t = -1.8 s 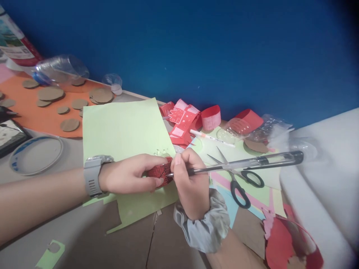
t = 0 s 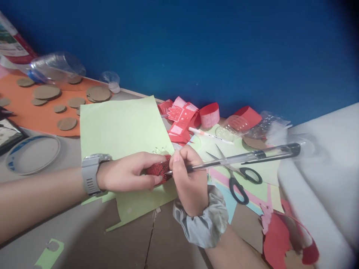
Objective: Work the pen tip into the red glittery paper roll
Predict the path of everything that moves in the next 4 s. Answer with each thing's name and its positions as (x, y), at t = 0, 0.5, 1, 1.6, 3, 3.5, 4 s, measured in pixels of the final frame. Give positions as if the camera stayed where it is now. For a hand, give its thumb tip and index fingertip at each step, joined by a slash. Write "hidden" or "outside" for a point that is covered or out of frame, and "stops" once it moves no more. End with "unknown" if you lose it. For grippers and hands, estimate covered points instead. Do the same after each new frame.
black and clear pen: (233, 161) (233, 162) (233, 162) (238, 168) (231, 163) stops

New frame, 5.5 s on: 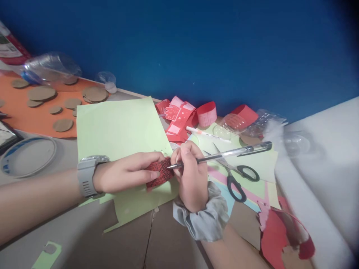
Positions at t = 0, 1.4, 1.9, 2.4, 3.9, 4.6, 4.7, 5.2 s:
black and clear pen: (220, 156) (228, 161) (222, 158) (232, 164) (230, 160) (235, 166) (235, 166) (242, 172)
left hand: (162, 173)/(159, 180) (160, 174)/(154, 182) (161, 172)/(157, 181) (161, 173)/(154, 182) stops
right hand: (180, 146)/(181, 163) (173, 151)/(178, 168) (177, 146)/(180, 165) (177, 151)/(179, 171) (176, 149)/(177, 168) (175, 152)/(178, 171) stops

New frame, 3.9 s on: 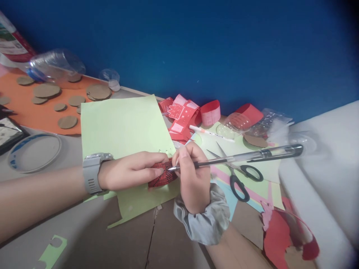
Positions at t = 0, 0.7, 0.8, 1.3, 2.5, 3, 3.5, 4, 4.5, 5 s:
black and clear pen: (236, 158) (241, 165) (241, 164) (248, 171) (242, 167) (237, 167) (235, 166) (236, 165) (236, 165) (247, 175)

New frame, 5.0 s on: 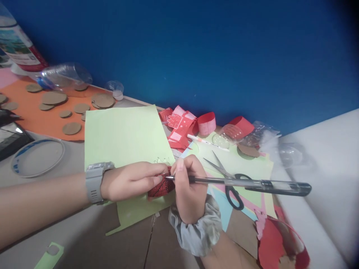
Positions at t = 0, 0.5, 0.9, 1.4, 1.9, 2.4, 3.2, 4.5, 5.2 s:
black and clear pen: (238, 183) (235, 181) (234, 179) (233, 177) (232, 176) (230, 174) (234, 178) (236, 177) (238, 177)

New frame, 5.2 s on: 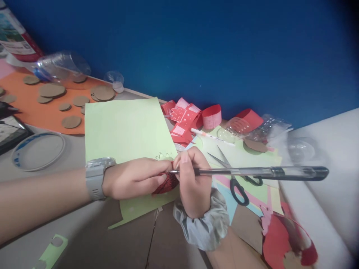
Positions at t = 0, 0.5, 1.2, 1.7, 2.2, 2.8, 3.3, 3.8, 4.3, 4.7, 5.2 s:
black and clear pen: (248, 173) (253, 176) (249, 175) (247, 173) (248, 174) (249, 174) (248, 174) (249, 176) (250, 178) (274, 198) (259, 184)
right hand: (183, 152)/(183, 171) (185, 153)/(184, 174) (183, 152)/(182, 172) (181, 153)/(183, 172) (182, 153)/(183, 171) (183, 152)/(184, 171) (181, 153)/(182, 171) (183, 153)/(183, 172) (187, 153)/(184, 172) (185, 160)/(185, 179) (181, 158)/(182, 173)

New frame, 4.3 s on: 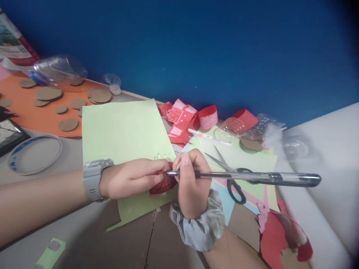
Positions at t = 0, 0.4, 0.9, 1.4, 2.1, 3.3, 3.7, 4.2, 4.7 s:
black and clear pen: (244, 176) (267, 196) (253, 183) (250, 178) (246, 176) (243, 175) (242, 171) (250, 176) (246, 173)
right hand: (183, 154)/(181, 173) (182, 161)/(182, 179) (178, 159)/(179, 174) (178, 157)/(179, 173) (178, 156)/(180, 173) (178, 154)/(179, 172) (181, 154)/(182, 174) (178, 158)/(180, 175) (177, 157)/(181, 174)

